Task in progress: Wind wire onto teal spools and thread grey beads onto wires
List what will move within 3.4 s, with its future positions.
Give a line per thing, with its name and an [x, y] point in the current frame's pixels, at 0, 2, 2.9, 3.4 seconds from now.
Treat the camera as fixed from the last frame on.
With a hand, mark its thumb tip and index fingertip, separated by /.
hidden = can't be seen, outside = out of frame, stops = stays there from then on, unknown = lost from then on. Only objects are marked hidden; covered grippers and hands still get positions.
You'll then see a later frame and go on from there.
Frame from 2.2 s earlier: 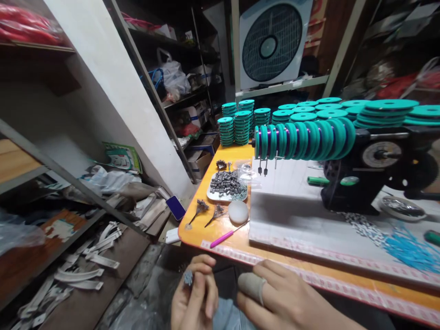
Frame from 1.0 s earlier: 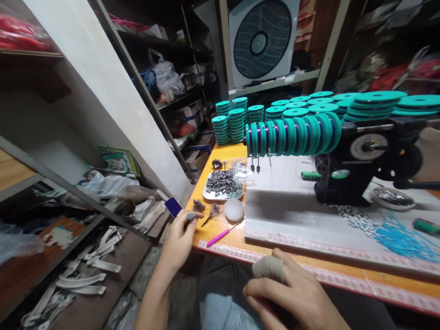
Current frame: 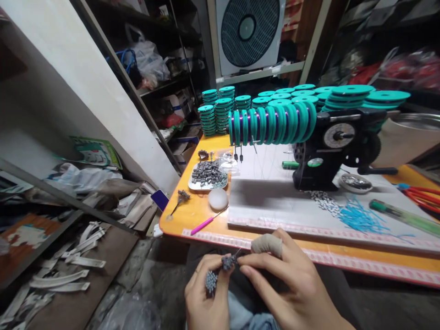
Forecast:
small bunch of grey beaded wires: [211, 281] hidden [176, 225] hidden
thin bundle of grey beaded wires: [229, 262] hidden [190, 216] [194, 206]
right hand: [250, 262]/[239, 266] [261, 273]/[243, 265] [256, 252]/[250, 262] [256, 259]/[244, 267]

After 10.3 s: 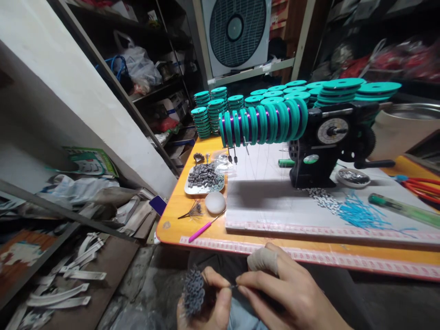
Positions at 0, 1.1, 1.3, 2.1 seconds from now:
thick bundle of grey beaded wires: hidden hidden [139, 270] [183, 217]
right hand: [249, 279]/[239, 288] [250, 283]/[241, 292] [259, 268]/[254, 286] [238, 271]/[231, 282]

